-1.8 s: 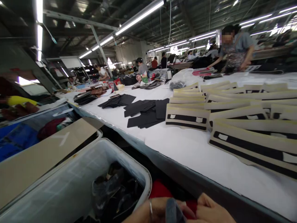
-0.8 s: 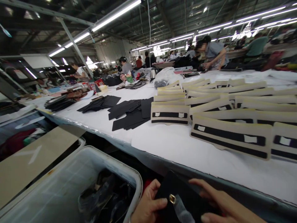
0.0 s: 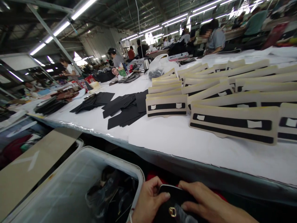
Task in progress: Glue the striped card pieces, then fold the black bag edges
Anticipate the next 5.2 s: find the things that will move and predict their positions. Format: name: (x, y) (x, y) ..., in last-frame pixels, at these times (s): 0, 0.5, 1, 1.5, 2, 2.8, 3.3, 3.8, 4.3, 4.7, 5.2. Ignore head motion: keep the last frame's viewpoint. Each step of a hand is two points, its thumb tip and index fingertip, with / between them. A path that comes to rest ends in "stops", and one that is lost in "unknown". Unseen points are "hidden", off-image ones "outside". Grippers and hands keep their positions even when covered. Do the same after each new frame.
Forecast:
black bag flap with gold clasp: (175, 207) (175, 214) (176, 202) (160, 182) (157, 193) (172, 210) (167, 216) (167, 216) (178, 219) (180, 221) (182, 221)
left hand: (172, 194)/(163, 193) (172, 195)/(162, 199) (161, 188)/(161, 183) (176, 203)/(161, 167) (153, 182)/(157, 182) (168, 194)/(170, 196) (167, 199)/(171, 199) (169, 200)/(174, 199) (173, 207)/(176, 202) (177, 207)/(179, 204) (181, 203)/(184, 202)
right hand: (186, 205)/(177, 190) (179, 198)/(177, 198) (177, 177)/(179, 185) (164, 174)/(163, 174) (168, 176)/(167, 168) (179, 193)/(178, 190) (177, 208)/(172, 210) (176, 207)/(172, 207) (182, 194)/(187, 204) (184, 194)/(193, 210) (184, 196)/(198, 210)

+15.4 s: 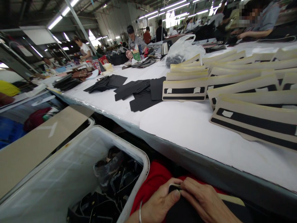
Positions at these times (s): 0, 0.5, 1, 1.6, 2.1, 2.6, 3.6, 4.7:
beige card with black stripes: (202, 204) (203, 204) (202, 206) (203, 206) (209, 211) (208, 212) (207, 214) (209, 218)
black fabric lining piece: (186, 212) (185, 212) (186, 213) (186, 212) (190, 211) (189, 213) (190, 214) (191, 219)
left hand: (181, 191)/(186, 185) (181, 190)/(187, 187) (181, 191)/(188, 188) (178, 185)/(190, 185) (177, 184)/(187, 190) (178, 185)/(186, 191) (180, 187)/(187, 190) (184, 194)/(186, 196)
right hand: (181, 190)/(175, 192) (181, 189)/(177, 196) (182, 191)/(182, 200) (185, 193)/(187, 196) (196, 196)/(199, 204) (195, 196)/(201, 209) (198, 196)/(200, 209) (198, 198)/(198, 206)

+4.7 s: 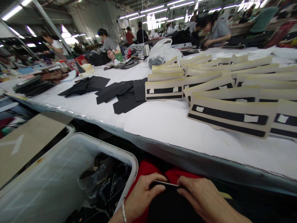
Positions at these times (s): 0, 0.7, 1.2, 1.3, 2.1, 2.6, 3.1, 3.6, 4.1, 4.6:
beige card with black stripes: (188, 202) (186, 205) (187, 204) (187, 204) (189, 207) (191, 209) (195, 206) (198, 202) (201, 202) (203, 203)
black fabric lining piece: (174, 207) (173, 210) (174, 211) (175, 211) (181, 214) (191, 214) (192, 215) (199, 210) (205, 212) (209, 211)
left hand: (166, 186)/(169, 187) (168, 189)/(176, 192) (173, 193)/(179, 194) (174, 193)/(179, 195) (181, 193)/(186, 195) (185, 195)/(190, 197) (183, 193)/(191, 197) (189, 193)/(193, 196) (190, 199)/(199, 198) (202, 201)/(209, 202)
right hand: (180, 187)/(180, 194) (181, 189)/(174, 189) (183, 189)/(183, 195) (187, 189)/(187, 196) (189, 189)/(187, 195) (201, 191)/(201, 197) (200, 191)/(202, 200) (209, 195)/(206, 191) (220, 193)/(235, 207) (221, 196)/(238, 206)

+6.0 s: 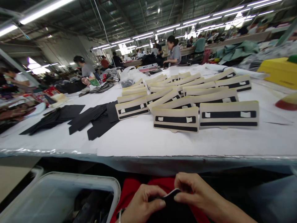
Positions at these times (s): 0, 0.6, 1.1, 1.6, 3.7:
beige card with black stripes: (163, 207) (159, 221) (157, 188) (152, 148) hidden
black fabric lining piece: (169, 211) (168, 222) (157, 189) (152, 148) hidden
left hand: (169, 204)/(172, 203) (173, 207)/(175, 210) (148, 175)/(151, 178) (147, 135)/(150, 132) unknown
right hand: (178, 198)/(183, 198) (170, 207)/(182, 206) (171, 162)/(182, 173) (162, 129)/(169, 135) unknown

